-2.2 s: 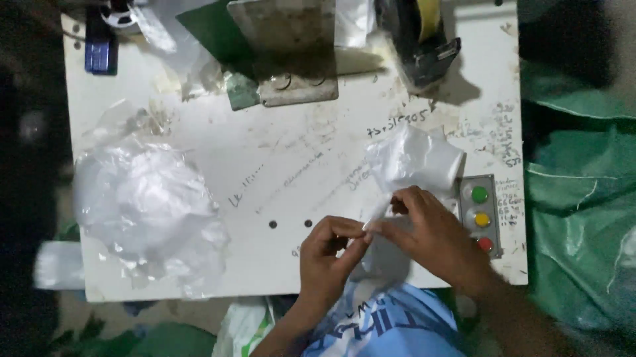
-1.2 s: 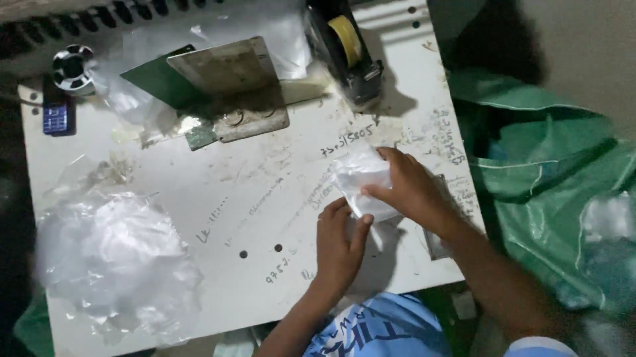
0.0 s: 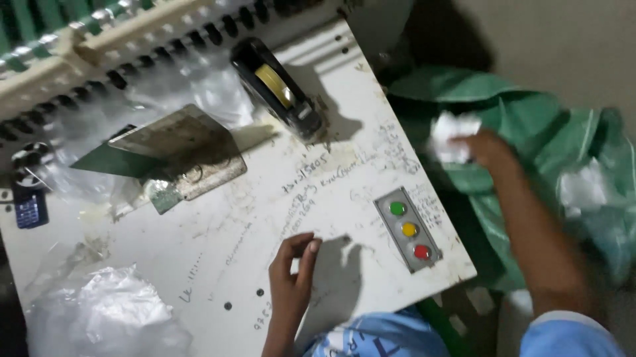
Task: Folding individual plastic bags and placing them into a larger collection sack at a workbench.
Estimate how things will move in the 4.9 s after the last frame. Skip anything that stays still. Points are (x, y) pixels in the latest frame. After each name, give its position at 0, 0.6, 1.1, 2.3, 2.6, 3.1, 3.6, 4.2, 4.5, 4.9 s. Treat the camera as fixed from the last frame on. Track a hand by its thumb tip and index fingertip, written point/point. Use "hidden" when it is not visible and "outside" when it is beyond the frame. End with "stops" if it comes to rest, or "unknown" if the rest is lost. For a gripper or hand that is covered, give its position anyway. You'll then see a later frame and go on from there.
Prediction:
stack of clear plastic bags: (217, 94) (217, 94) (217, 95) (277, 268) outside (303, 340) (289, 354) (271, 327) (290, 354) (284, 351)
stack of clear plastic bags: (89, 164) (89, 164) (89, 161) (212, 269) stops
left hand: (314, 243)/(314, 235) (136, 242)/(138, 239) (101, 161)/(98, 174) (256, 294)/(273, 268) outside outside/(311, 342) (294, 332)/outside outside/(293, 356) outside outside/(275, 342)
right hand: (449, 137)/(461, 135) (343, 183)/(337, 168) (214, 95)/(236, 82) (267, 182)/(275, 151) (231, 126)/(229, 125) (379, 320)/(338, 292) outside/(304, 316) (371, 209)/(377, 205) (318, 330)/(310, 328) (331, 331)/(325, 345)

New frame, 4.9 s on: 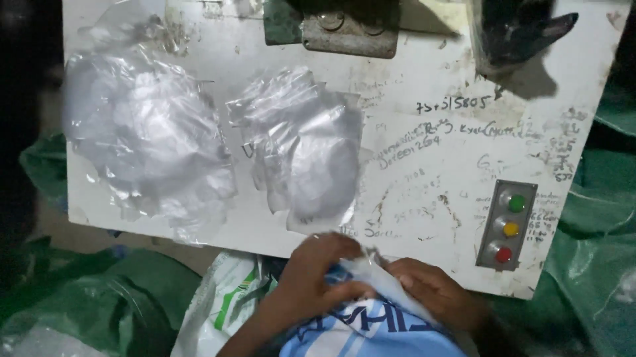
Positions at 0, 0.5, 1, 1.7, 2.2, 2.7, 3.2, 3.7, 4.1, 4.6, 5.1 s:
stack of clear plastic bags: (378, 281) (400, 206) (390, 200) (436, 192) (389, 213) (388, 211) (396, 210) (427, 171) (417, 179) (409, 186) (412, 184)
single clear plastic bag: hidden hidden hidden hidden hidden hidden hidden (517, 171) (454, 159) (532, 74) (532, 74)
single clear plastic bag: hidden hidden (202, 180) (221, 190) (353, 204) hidden hidden hidden hidden hidden hidden
left hand: (370, 297)/(352, 260) (363, 241)/(334, 198) (224, 187)/(210, 180) (227, 176)/(231, 173) (339, 176)/(346, 193) (406, 204)/(395, 203) (461, 245)/(453, 234) (415, 218)/(419, 186) (410, 228)/(410, 202) (406, 220)/(413, 187) (393, 183)/(404, 162)
right hand: (396, 277)/(375, 282) (399, 225)/(399, 207) (370, 215)/(381, 189) (425, 190)/(435, 176) (394, 206)/(399, 192) (392, 211)/(401, 187) (408, 239)/(406, 235) (536, 183)/(516, 169) (463, 164)/(464, 149) (425, 192)/(435, 183) (390, 254)/(388, 228)

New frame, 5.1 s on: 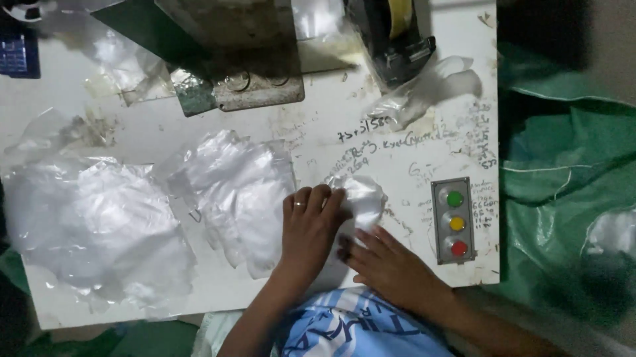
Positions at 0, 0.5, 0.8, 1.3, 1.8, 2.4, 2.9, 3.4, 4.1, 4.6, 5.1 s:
stack of clear plastic bags: (356, 210) (346, 236) (347, 242) (349, 253) (351, 256) (360, 239) (358, 243) (370, 243) (447, 236) (365, 215) (365, 215)
stack of clear plastic bags: (237, 198) (237, 198) (237, 198) (237, 198) (237, 198) (237, 198) (237, 198) (237, 198) (237, 198) (237, 198) (258, 213)
left hand: (337, 214)/(339, 194) (336, 230)/(333, 219) (330, 240)/(339, 231) (343, 242)/(332, 230) (338, 242)/(332, 242) (359, 263)/(353, 266) (370, 267)/(365, 272) (386, 270)/(383, 271) (338, 245)/(337, 244) (221, 222)/(187, 222) (227, 188)/(205, 196)
right hand: (356, 279)/(346, 257) (357, 261)/(361, 232) (357, 261)/(364, 224) (359, 249)/(351, 227) (359, 239)/(359, 224) (405, 103)/(407, 103) (427, 59)/(438, 82) (441, 175)/(443, 195) (436, 237)/(448, 225) (360, 170)/(367, 148) (289, 263)/(280, 263)

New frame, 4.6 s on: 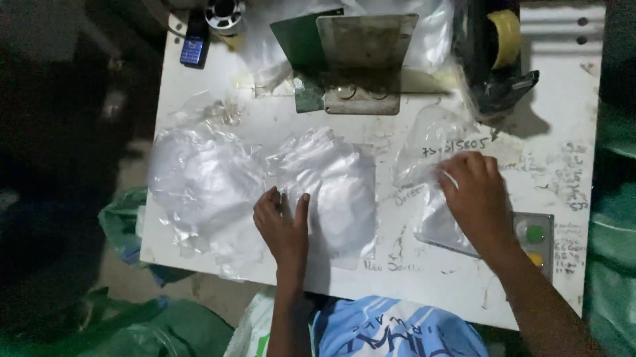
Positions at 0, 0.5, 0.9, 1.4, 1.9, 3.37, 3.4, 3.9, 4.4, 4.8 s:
stack of clear plastic bags: (328, 196) (333, 201) (332, 202) (389, 320) (380, 320) (407, 236) (406, 234) (353, 260) (409, 248) (374, 236)
single clear plastic bag: hidden hidden hidden hidden hidden (248, 231) (252, 230) (328, 255) (325, 246) (356, 238)
left hand: (306, 197)/(278, 193) (314, 173)/(293, 178) (323, 210)/(312, 194) (361, 342)/(359, 338) (358, 348)/(352, 328) (234, 226)/(239, 237) (231, 226)/(238, 240) (324, 231)/(336, 234) (322, 228)/(317, 232) (345, 227)/(350, 237)
right hand: (437, 178)/(447, 161) (354, 250)/(347, 246) (446, 214)/(451, 205) (415, 248)/(413, 236) (415, 284)/(391, 293) (388, 236)/(398, 215) (389, 236)/(399, 213) (351, 254)/(351, 241) (393, 241)/(396, 223) (380, 243)/(383, 226)

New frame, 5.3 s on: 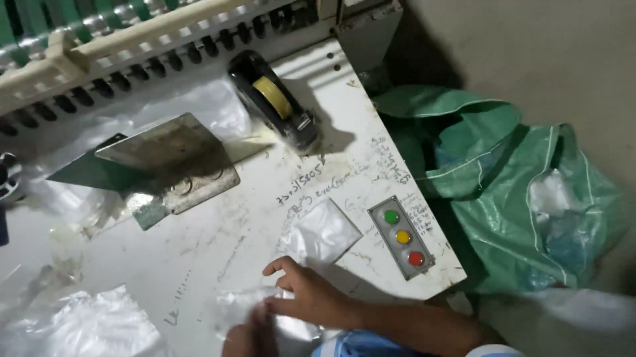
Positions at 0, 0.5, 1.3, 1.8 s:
stack of clear plastic bags: (268, 315) (261, 279) (255, 328) (277, 323)
left hand: (263, 308)/(263, 305) (276, 301)/(269, 298) (234, 312)/(222, 302) (262, 318)/(253, 318)
right hand: (269, 304)/(266, 276) (284, 272)/(286, 257) (250, 292)/(232, 285) (293, 326)/(263, 279)

